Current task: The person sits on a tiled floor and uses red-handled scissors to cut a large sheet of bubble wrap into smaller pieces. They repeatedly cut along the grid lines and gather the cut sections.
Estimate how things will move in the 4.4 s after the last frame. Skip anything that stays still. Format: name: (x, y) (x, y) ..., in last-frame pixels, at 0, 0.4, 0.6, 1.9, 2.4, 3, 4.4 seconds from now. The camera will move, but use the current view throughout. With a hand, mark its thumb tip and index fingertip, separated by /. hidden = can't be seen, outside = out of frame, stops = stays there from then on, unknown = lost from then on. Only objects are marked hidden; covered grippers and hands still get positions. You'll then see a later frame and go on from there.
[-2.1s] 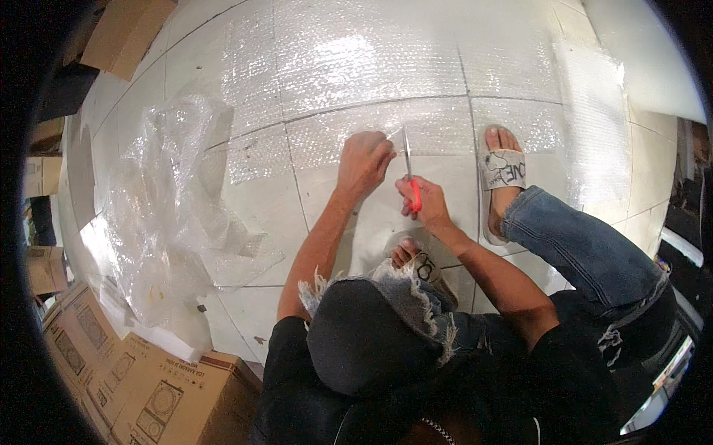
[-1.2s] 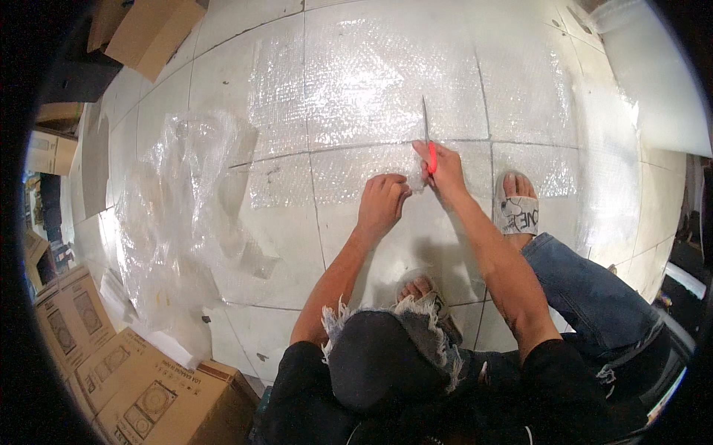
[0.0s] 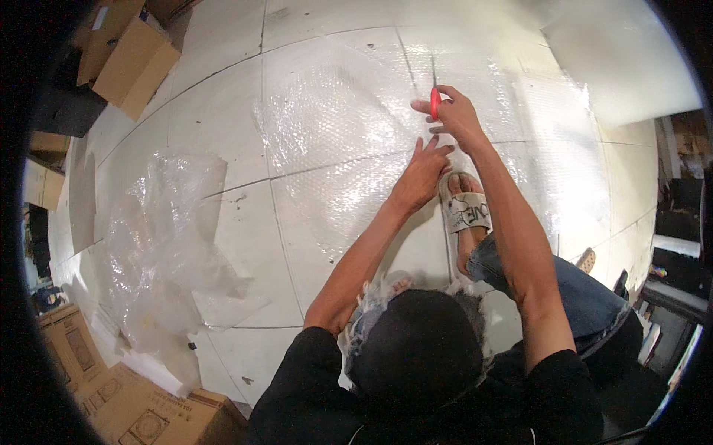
red-handled scissors: (435, 91) (523, 100) (527, 114) (612, 158) (608, 159) (604, 123) (347, 139)
large bubble wrap sheet with yellow tape: (167, 250) (167, 250) (167, 250) (167, 250) (167, 250) (167, 250) (219, 217)
bubble wrap piece: (345, 150) (427, 125) (447, 121) (573, 157) (571, 154) (564, 157) (564, 157)
bubble wrap piece: (485, 122) (459, 142) (461, 141) (567, 171) (566, 168) hidden hidden
left hand: (448, 168)/(449, 158) (386, 165)/(358, 153) (400, 157)/(365, 146) (545, 167)/(532, 154) (545, 177)/(523, 164) (236, 244)/(202, 253) (314, 160)/(277, 146)
right hand: (425, 106)/(437, 92) (510, 106)/(512, 103) (518, 123)/(524, 123) (610, 166)/(617, 160) (606, 169)/(613, 165) (599, 137)/(604, 118) (348, 143)/(354, 133)

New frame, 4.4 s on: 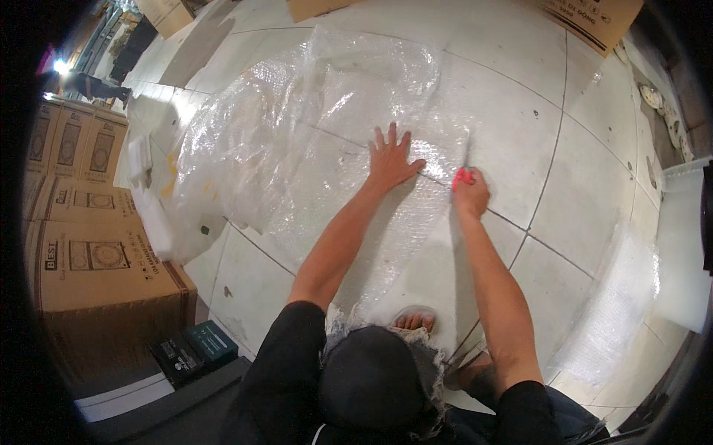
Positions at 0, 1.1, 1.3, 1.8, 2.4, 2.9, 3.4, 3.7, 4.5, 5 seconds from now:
red-handled scissors: (465, 169) (576, 194) (544, 207) (479, 214) (579, 211) (578, 211) (430, 208) (411, 204) (447, 238) (515, 216)
large bubble wrap sheet with yellow tape: (312, 150) (346, 175) (318, 171) (351, 153) (279, 216) (335, 186) (318, 183) (348, 180) (433, 164) (425, 168)
left hand: (428, 166)/(405, 132) (183, 156)/(177, 148) (165, 88)/(158, 79) (250, 182)/(252, 182) (101, 207)/(107, 225) (149, 219)/(147, 219) (195, 221)/(190, 211) (206, 154)/(200, 146) (434, 91)/(416, 67) (351, 204)/(327, 182)
right hand: (464, 173)/(473, 168) (578, 207)/(582, 184) (545, 212)/(553, 189) (490, 217)/(496, 195) (583, 222)/(583, 204) (578, 224)/(584, 204) (452, 215)/(450, 193) (428, 218)/(423, 194) (452, 252)/(455, 228) (516, 230)/(527, 213)

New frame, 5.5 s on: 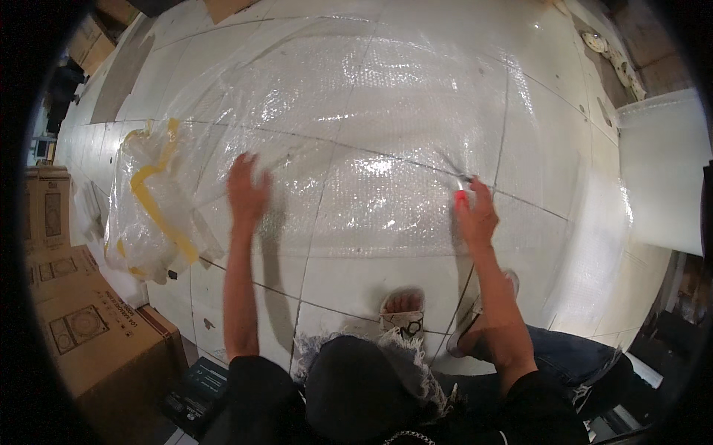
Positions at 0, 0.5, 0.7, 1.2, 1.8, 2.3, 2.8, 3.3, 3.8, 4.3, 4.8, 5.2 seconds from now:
red-handled scissors: (461, 181) (452, 170) (357, 105) (350, 121) (340, 123) (418, 109) (510, 171) (419, 319) (409, 297) (407, 282) (406, 290) (406, 271)
large bubble wrap sheet with yellow tape: (329, 156) (297, 163) (299, 158) (303, 135) (318, 116) (323, 165) (301, 186) (322, 194) (317, 198) (313, 196) (307, 195) (307, 193)
left hand: (268, 175)/(255, 154) (310, 116)/(296, 105) (289, 70)/(276, 63) (259, 34)/(250, 35) (322, 31)/(310, 17) (374, 225)/(352, 193) (368, 235)/(352, 206) (388, 270)/(389, 263) (386, 270)/(385, 266) (385, 269)/(383, 266) stops
right hand: (464, 198)/(477, 181) (453, 183)/(466, 165) (373, 124)/(377, 103) (357, 138)/(358, 117) (349, 139)/(350, 116) (414, 130)/(427, 114) (500, 188)/(510, 173) (409, 326)/(407, 330) (399, 303)/(399, 306) (398, 292)/(398, 286) (397, 296)/(395, 297) (396, 274)/(396, 280)

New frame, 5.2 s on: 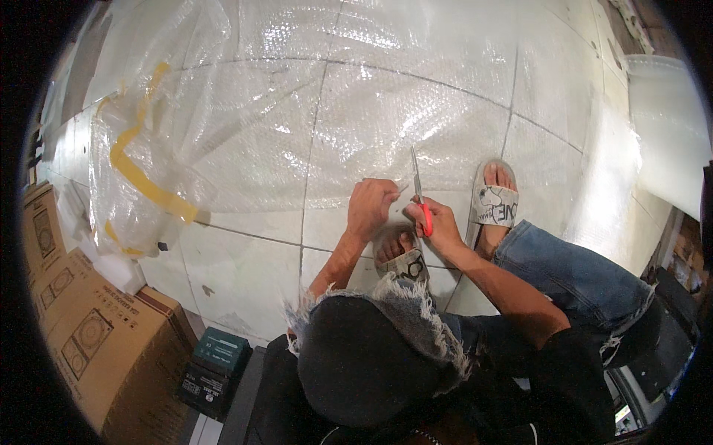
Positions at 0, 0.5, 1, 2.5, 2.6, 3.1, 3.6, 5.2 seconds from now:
red-handled scissors: (421, 200) (412, 99) (408, 84) outside outside (510, 65) (491, 99) (446, 83)
large bubble wrap sheet with yellow tape: (301, 122) (291, 104) (278, 99) (162, 172) stops
bubble wrap piece: hidden hidden hidden (414, 31) (435, 38) (446, 67) (384, 18) (364, 34)
bubble wrap piece: hidden hidden hidden hidden hidden hidden (541, 81) (512, 117)
left hand: (395, 197)/(393, 192) (391, 197)/(387, 195) (381, 185)/(375, 186) (357, 49)/(332, 25) (336, 56)/(312, 33) (295, 152)/(287, 141) (386, 105)/(388, 81) (399, 124)/(398, 122)
right hand: (411, 205)/(410, 211) (398, 101)/(408, 123) (397, 84)/(407, 107) outside (484, 6)/outside (498, 72)/(519, 66) (476, 111)/(499, 98) (439, 76)/(435, 99)

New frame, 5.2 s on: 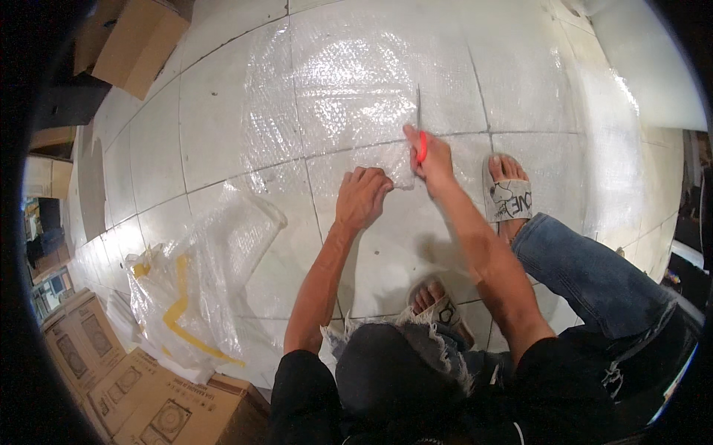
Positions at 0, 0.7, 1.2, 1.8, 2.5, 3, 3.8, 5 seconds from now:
red-handled scissors: (420, 131) (411, 73) (569, 119) (553, 151) (549, 153) (612, 140) (663, 185) (639, 153)
bubble wrap piece: (332, 106) (311, 110) (471, 129) (497, 123) (503, 112) (585, 136) (651, 160) (613, 152)
bubble wrap piece: (501, 117) (501, 117) (501, 117) (483, 146) (479, 136) (524, 144) (609, 155) hidden
left hand: (391, 186)/(390, 184) (381, 150)/(388, 143) (433, 178)/(428, 148) (414, 132)/(394, 130) (411, 91)/(380, 85) (485, 69)/(471, 73) (626, 127)/(614, 127) (284, 283)/(258, 291)
right hand: (410, 128)/(415, 151) (394, 81)/(416, 81) (558, 127)/(560, 115) (551, 160)/(556, 149) (545, 165)/(559, 152) (607, 153)/(617, 139) (660, 184)/(664, 176) (636, 162)/(639, 150)

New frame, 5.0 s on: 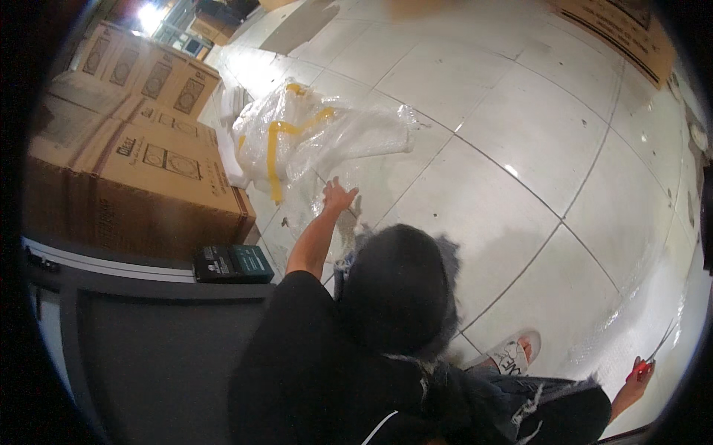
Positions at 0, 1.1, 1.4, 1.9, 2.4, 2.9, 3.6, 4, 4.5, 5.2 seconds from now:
red-handled scissors: (648, 360) (452, 170) (531, 177) (558, 205) (589, 233) (581, 221) (548, 204) (516, 190) stops
large bubble wrap sheet with yellow tape: (312, 139) (368, 120) (384, 131) (408, 157) (393, 169) (391, 176) (388, 182) (373, 171) (377, 125) (355, 151)
left hand: (359, 186)/(339, 174) (451, 162)/(441, 141) (486, 182)/(486, 163) (342, 179)/(341, 166) (248, 148)/(239, 144) (292, 130)/(296, 132) (242, 163)/(250, 165) (207, 213)/(211, 216) (195, 157)/(196, 153) (220, 177)/(222, 164)
right hand: (641, 364)/(650, 360) (472, 198)/(490, 182) (541, 199)/(552, 192) (568, 226)/(582, 206) (598, 250)/(610, 232) (586, 255)/(599, 233) (418, 115)/(410, 104) (556, 96)/(548, 85) (525, 22)/(538, 7) (519, 144)/(512, 132)

